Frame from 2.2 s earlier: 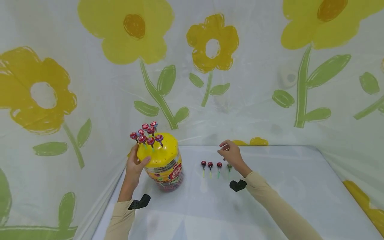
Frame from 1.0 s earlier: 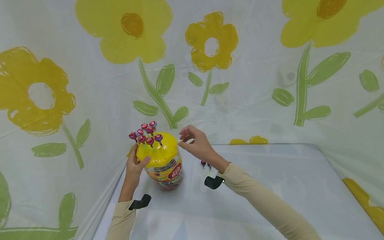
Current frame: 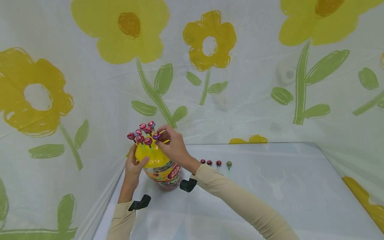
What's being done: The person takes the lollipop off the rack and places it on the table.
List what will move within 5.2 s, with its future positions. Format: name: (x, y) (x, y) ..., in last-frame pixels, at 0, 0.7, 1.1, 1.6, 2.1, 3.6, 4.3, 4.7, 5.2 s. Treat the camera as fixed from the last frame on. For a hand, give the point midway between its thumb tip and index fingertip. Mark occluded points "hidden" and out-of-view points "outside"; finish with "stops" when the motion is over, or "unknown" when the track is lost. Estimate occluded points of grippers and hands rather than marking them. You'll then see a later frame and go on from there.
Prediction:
purple lollipop: (157, 137) (168, 132) (182, 133) (196, 136) (209, 141) (236, 159) (238, 163) stops
right hand: (155, 137) (166, 134) (180, 134) (194, 138) (207, 143) (234, 161) (238, 166) (239, 164) (232, 154)

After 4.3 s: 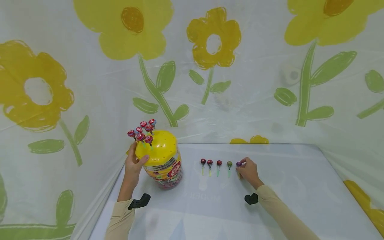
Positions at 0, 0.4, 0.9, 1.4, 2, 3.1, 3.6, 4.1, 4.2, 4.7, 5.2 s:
red lollipop with yellow stick: (149, 128) (149, 128) (149, 128) (149, 128) (149, 128) (149, 128) (149, 128) (150, 124) (151, 122) (167, 120) (183, 123)
right hand: (238, 166) (240, 165) (232, 155) (218, 145) (203, 138) (168, 131) (151, 129) (148, 126) (149, 124) (165, 123) (181, 124)

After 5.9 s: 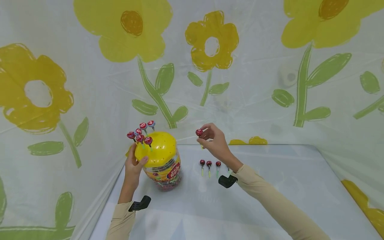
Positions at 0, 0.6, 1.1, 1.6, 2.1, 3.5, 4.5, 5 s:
red lollipop with yellow stick: (199, 133) (218, 140) (227, 147) (238, 154) (244, 159) (248, 167) stops
right hand: (198, 135) (216, 143) (226, 150) (236, 156) (243, 160) (248, 168) (237, 150) (221, 142)

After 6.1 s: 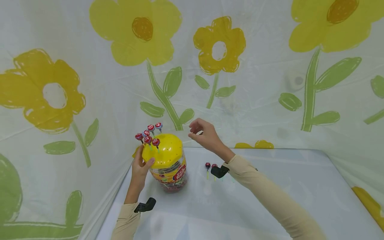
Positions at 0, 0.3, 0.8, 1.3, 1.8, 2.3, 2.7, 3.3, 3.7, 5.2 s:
blue and pink lollipop: (159, 126) (159, 126) (159, 126) (158, 126) (158, 119) (167, 117) (179, 123) (193, 136) (198, 145) (207, 177)
right hand: (188, 131) (178, 129) (163, 126) (157, 127) (157, 120) (165, 118) (177, 124) (192, 137) (197, 146) (205, 178)

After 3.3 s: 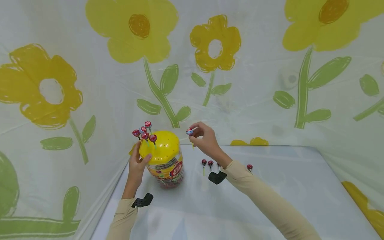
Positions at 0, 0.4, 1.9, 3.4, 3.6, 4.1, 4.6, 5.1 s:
blue and pink lollipop: (190, 132) (195, 141) (204, 173) (199, 181) stops
right hand: (188, 133) (193, 142) (201, 175) (205, 179) (207, 175) (202, 157) (186, 145) (164, 139)

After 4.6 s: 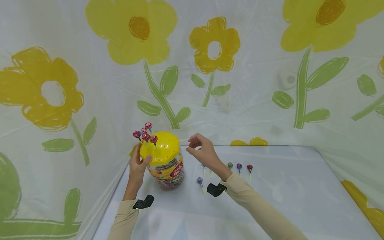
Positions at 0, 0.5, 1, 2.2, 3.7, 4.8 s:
red lollipop with green stick: (154, 139) (154, 139) (152, 139) (178, 133) (203, 154) (213, 173)
right hand: (186, 146) (164, 139) (152, 142) (179, 134) (202, 157) (212, 175)

